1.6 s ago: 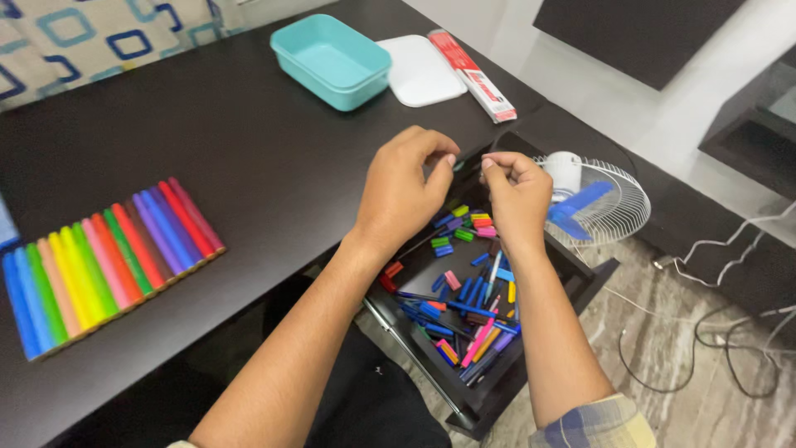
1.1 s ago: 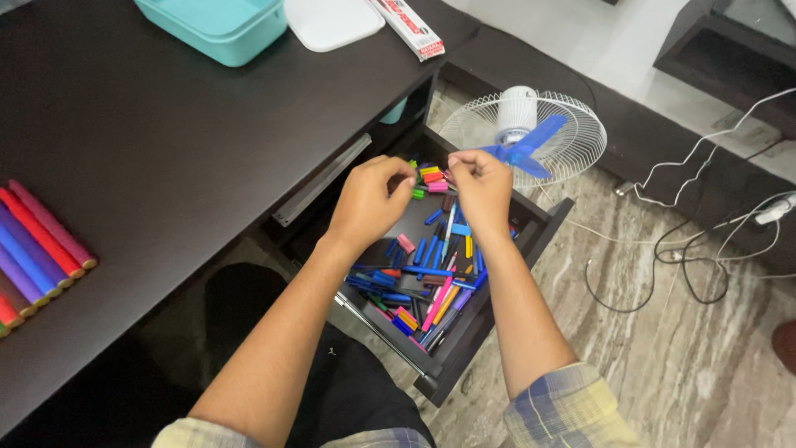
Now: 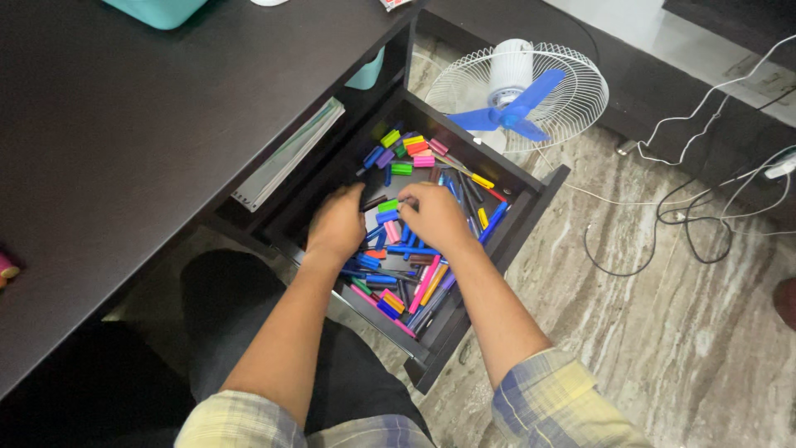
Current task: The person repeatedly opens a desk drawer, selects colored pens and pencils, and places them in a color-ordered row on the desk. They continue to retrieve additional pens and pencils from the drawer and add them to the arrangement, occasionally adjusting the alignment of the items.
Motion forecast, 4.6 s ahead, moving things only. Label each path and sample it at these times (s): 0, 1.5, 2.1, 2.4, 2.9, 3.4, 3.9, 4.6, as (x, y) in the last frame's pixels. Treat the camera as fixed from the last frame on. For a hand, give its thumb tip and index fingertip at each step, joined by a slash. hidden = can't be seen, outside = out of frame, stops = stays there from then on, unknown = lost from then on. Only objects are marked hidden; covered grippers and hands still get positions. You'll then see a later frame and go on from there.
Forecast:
brown crayon: (374, 202) (394, 184) (391, 159) (405, 150) (304, 94) (73, 105) outside outside
left hand: (359, 213)/(360, 184) (364, 198)/(353, 170) (385, 188)/(382, 182) (386, 183)/(387, 175) (252, 157)/(267, 127) outside outside outside
right hand: (403, 209)/(401, 197) (412, 201)/(415, 192) (407, 179)/(405, 173) (403, 150)/(395, 156) (297, 76)/(284, 71) outside outside outside

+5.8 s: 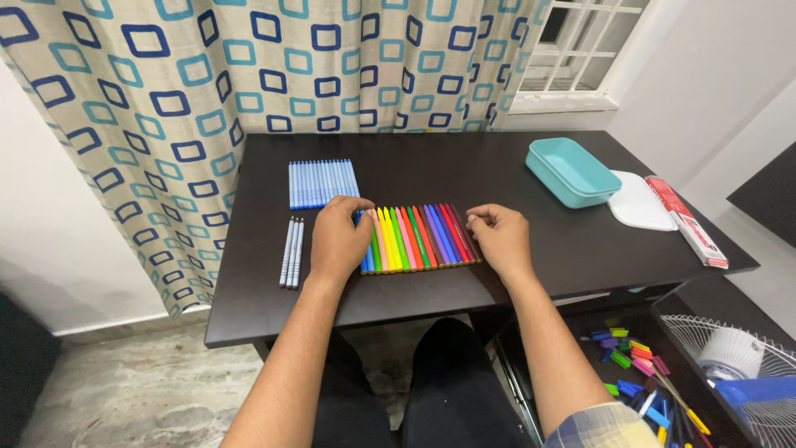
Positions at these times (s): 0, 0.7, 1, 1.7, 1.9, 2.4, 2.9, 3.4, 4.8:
left hand: (367, 211)/(369, 206) (372, 207)/(374, 200) (428, 192)/(430, 187) (557, 214)/(560, 209) (598, 224)/(600, 221) (673, 278)/(675, 275) (662, 327)/(663, 324) (588, 349)/(589, 344) (576, 331)/(580, 329)
right hand: (472, 217)/(468, 213) (492, 207)/(487, 202) (521, 207)/(517, 202) (635, 235)/(629, 230) (668, 248)/(664, 243) (713, 289)/(707, 285) (684, 333)/(679, 329) (611, 366)/(612, 362) (586, 380)/(570, 370)

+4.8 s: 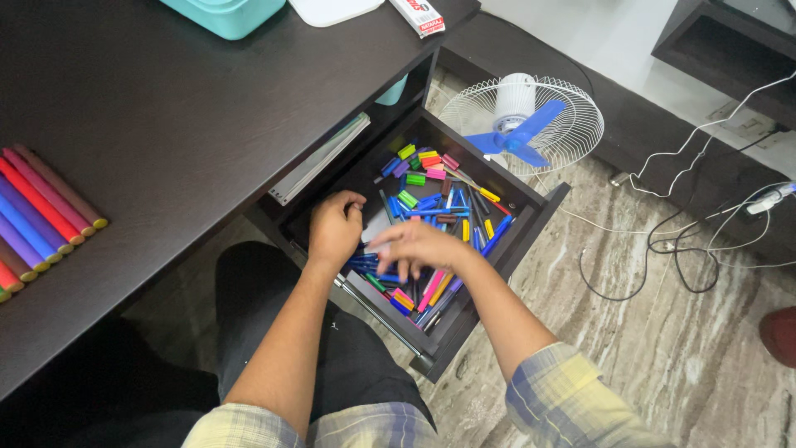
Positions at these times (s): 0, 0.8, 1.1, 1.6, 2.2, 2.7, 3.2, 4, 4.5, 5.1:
bright pink crayon: (432, 289) (432, 289) (432, 289) (432, 289) (432, 289) (432, 289) (432, 289) (432, 289) (412, 268) (434, 263)
left hand: (355, 205)/(361, 198) (355, 203)/(358, 198) (354, 204)/(359, 198) (354, 203)/(359, 198) (350, 204)/(358, 198) (361, 209)/(365, 201) (377, 254)/(376, 244) (376, 259)/(373, 242) (376, 249)/(378, 238) (371, 237)/(378, 226)
right hand: (386, 254)/(373, 248) (408, 224)/(395, 213) (406, 221)/(398, 220) (390, 248)/(378, 245) (425, 212)/(462, 184) (453, 184)/(458, 175) (422, 227)/(438, 244) (412, 251)/(432, 259) (412, 262)/(423, 250) (432, 233)/(441, 233)

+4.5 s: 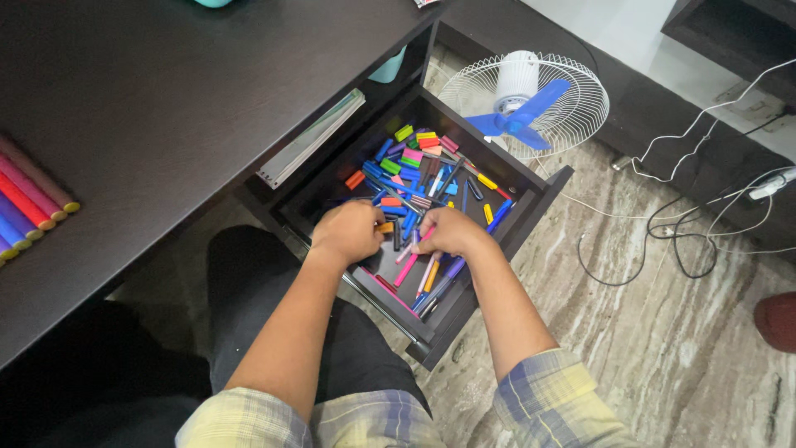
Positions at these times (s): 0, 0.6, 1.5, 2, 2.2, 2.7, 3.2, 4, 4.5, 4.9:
bright pink crayon: (414, 258) (437, 252) (443, 175) (429, 91) (385, 61) (119, 56) outside (29, 143) (42, 160) (66, 152)
left hand: (377, 237)/(380, 225) (372, 225)/(380, 214) (433, 189)/(429, 185) (415, 115)/(418, 116) (380, 87)/(383, 90) (137, 87)/(151, 82) outside outside outside outside
right hand: (414, 251)/(426, 238) (435, 222)/(444, 221) (448, 166)/(452, 147) (445, 76)/(445, 50) (414, 37)/(415, 7) (186, 6)/outside outside outside outside outside

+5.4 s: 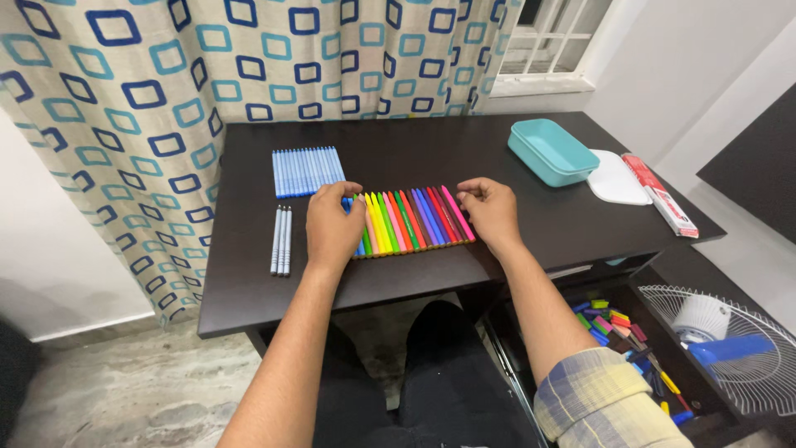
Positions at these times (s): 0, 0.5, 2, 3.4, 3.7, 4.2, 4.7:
yellow-orange crayon: (621, 398) (621, 398) (621, 398) (621, 398) (621, 398) (601, 375) (610, 371)
left hand: (359, 199)/(358, 190) (359, 198)/(360, 189) (597, 211)/(598, 203) (580, 329)/(584, 326) (585, 337)/(586, 334) (583, 341)/(582, 340) (583, 344)/(580, 345)
right hand: (462, 194)/(459, 188) (464, 189)/(462, 183) (664, 245)/(662, 239) (614, 361)/(615, 359) (612, 370)/(625, 383) (602, 377)/(610, 373) (600, 366)/(610, 378)

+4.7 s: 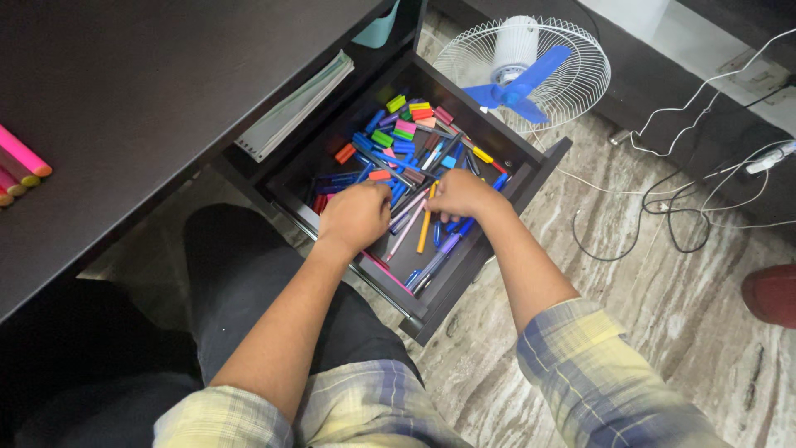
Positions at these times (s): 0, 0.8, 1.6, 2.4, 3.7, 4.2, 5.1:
yellow-orange crayon: (427, 218) (422, 178) (331, 34) outside outside outside outside
left hand: (385, 205)/(385, 205) (406, 198)/(396, 188) (352, 120)/(357, 101) (3, 147)/(48, 130) outside outside outside
right hand: (425, 207)/(440, 213) (431, 167)/(428, 176) (389, 31)/(378, 31) outside outside outside outside

